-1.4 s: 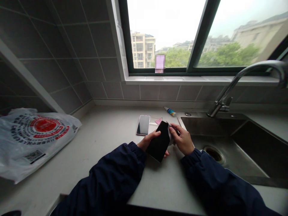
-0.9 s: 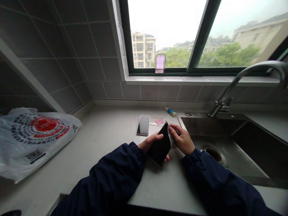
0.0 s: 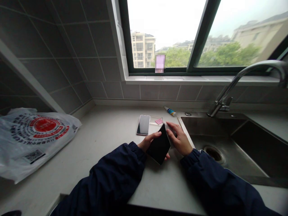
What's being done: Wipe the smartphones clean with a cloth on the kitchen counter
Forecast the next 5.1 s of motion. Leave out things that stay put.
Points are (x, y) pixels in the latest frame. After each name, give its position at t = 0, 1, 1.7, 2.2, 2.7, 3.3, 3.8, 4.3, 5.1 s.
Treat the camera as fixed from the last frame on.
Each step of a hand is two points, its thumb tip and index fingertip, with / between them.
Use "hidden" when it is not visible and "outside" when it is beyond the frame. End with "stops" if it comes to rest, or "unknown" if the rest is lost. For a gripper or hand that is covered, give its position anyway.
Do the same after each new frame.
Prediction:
white smartphone with oval camera: (159, 145) (160, 145) (159, 143) (158, 141) (158, 138) (156, 135) (153, 131) (157, 135) (159, 138)
light grey cleaning cloth: (169, 131) (165, 128) (171, 136) (168, 132) (166, 129) (158, 129) (155, 139) (161, 128) (160, 131)
left hand: (160, 132)/(169, 148) (160, 132)/(170, 148) (158, 131)/(169, 147) (157, 129)/(168, 141) (153, 125)/(165, 128) (151, 123)/(163, 124) (146, 121)/(159, 122) (151, 123)/(163, 124) (150, 123)/(165, 125)
right hand: (168, 130)/(166, 122) (168, 132)/(163, 124) (171, 128)/(168, 125) (170, 129)/(165, 124) (169, 130)/(165, 123) (163, 138)/(157, 130) (162, 150)/(153, 137) (164, 138)/(158, 128) (159, 145)/(157, 128)

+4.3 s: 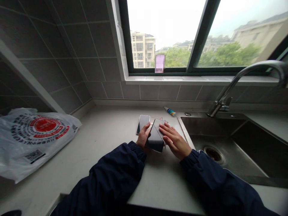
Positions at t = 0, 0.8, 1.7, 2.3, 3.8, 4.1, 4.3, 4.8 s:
white smartphone with oval camera: (157, 135) (159, 138) (159, 140) (160, 140) (159, 139) (157, 136) (155, 134) (151, 129)
light grey cleaning cloth: (160, 128) (160, 131) (159, 137) (159, 135) (159, 132) (154, 138) (152, 141) (154, 137)
left hand: (150, 123)/(162, 124) (150, 123)/(165, 125) (149, 124)/(167, 128) (149, 124)/(166, 128) (149, 123)/(165, 126) (145, 122)/(165, 127) (142, 122)/(165, 130) (140, 121)/(159, 124)
right hand: (163, 138)/(158, 128) (158, 145)/(156, 128) (162, 142)/(154, 138) (160, 142)/(157, 138) (158, 147)/(153, 131) (155, 154)/(149, 138) (155, 157)/(147, 142) (157, 153)/(149, 141)

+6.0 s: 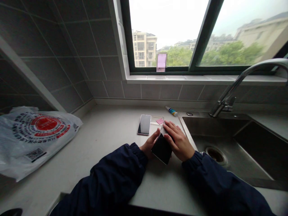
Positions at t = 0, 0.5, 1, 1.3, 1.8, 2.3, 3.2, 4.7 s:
white smartphone with oval camera: (163, 145) (159, 135) (152, 129) (152, 128) (156, 131) (161, 140) (163, 144) (158, 134)
light grey cleaning cloth: (164, 130) (161, 127) (158, 134) (158, 133) (156, 137) (161, 131) (165, 128) (160, 130)
left hand: (160, 128)/(174, 133) (153, 123)/(166, 124) (146, 120)/(162, 122) (144, 120)/(160, 122) (145, 121)/(163, 123) (151, 124)/(167, 124) (167, 135)/(170, 128) (150, 121)/(167, 126)
right hand: (165, 135)/(162, 125) (164, 137)/(161, 127) (163, 144)/(157, 135) (162, 149)/(156, 139) (158, 155)/(151, 137) (159, 146)/(157, 129) (168, 133)/(165, 122) (162, 142)/(156, 131)

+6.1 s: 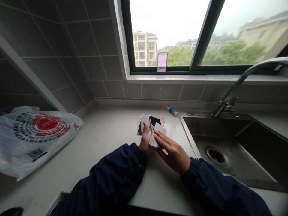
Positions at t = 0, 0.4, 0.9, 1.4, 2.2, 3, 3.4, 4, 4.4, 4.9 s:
white smartphone with oval camera: (156, 131) (156, 123) (164, 123) (155, 128) (150, 130) (156, 137) (159, 144) (157, 137) (156, 138) (159, 143)
light grey cleaning cloth: (157, 136) (166, 136) (165, 134) (161, 140) (174, 129) (158, 135) (160, 131) (159, 136) (159, 134) (160, 128)
left hand: (145, 121)/(162, 123) (144, 120)/(154, 118) (157, 127)/(152, 119) (154, 127)/(159, 121) (135, 120)/(157, 123) (148, 124)/(165, 126) (155, 126)/(167, 126) (148, 125)/(164, 126) (149, 125)/(166, 129) (156, 127)/(169, 127)
right hand: (159, 148)/(153, 135) (167, 138)/(162, 128) (173, 127)/(172, 125) (168, 132)/(163, 130) (179, 127)/(176, 124) (158, 149)/(153, 135) (160, 142)/(161, 125) (157, 152)/(153, 134) (160, 146)/(153, 138) (161, 142)/(161, 125)

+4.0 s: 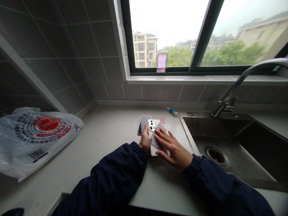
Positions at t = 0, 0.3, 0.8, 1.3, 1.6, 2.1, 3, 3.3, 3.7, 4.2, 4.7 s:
white smartphone with oval camera: (157, 137) (157, 138) (160, 143) (161, 146) (162, 146) (159, 139) (159, 146) (158, 144) (156, 140) stops
light grey cleaning cloth: (159, 136) (159, 134) (160, 128) (160, 128) (160, 127) (157, 132) (159, 132) (159, 134) (154, 140) (153, 141) (153, 142)
left hand: (148, 125)/(164, 126) (149, 125)/(166, 129) (156, 127)/(169, 128) (158, 128)/(171, 132) (158, 128)/(171, 132) (152, 124)/(168, 130) (156, 126)/(171, 132) (154, 125)/(171, 133) (147, 123)/(164, 133) (149, 124)/(164, 135) (151, 127)/(166, 136)
right hand: (157, 152)/(153, 135) (160, 146)/(154, 138) (161, 142)/(162, 125) (162, 143)/(162, 125) (161, 144)/(162, 125) (158, 152)/(154, 133) (161, 144)/(158, 128) (159, 148)/(154, 132) (158, 161)/(149, 147) stops

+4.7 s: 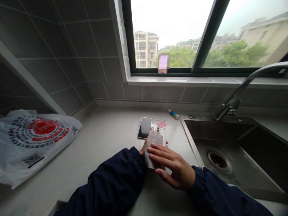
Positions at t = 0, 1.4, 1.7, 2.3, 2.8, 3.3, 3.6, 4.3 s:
white smartphone with oval camera: (158, 146) (157, 145) (160, 144) (161, 146) (160, 143) (161, 148) (161, 145) (161, 150)
light grey cleaning cloth: (154, 149) (156, 140) (158, 136) (159, 130) (160, 137) (161, 132) (161, 134) (163, 137)
left hand: (152, 130)/(167, 141) (152, 127)/(163, 138) (153, 129)/(168, 132) (155, 130)/(167, 130) (153, 130)/(167, 131) (156, 130)/(169, 132) (154, 130)/(166, 131) (157, 131)/(171, 134)
right hand: (159, 170)/(149, 155) (160, 154)/(153, 141) (162, 146)/(157, 134) (161, 138)/(159, 125) (165, 143)/(158, 136) (165, 142)/(162, 129) (162, 151)/(156, 136) (163, 150)/(156, 138)

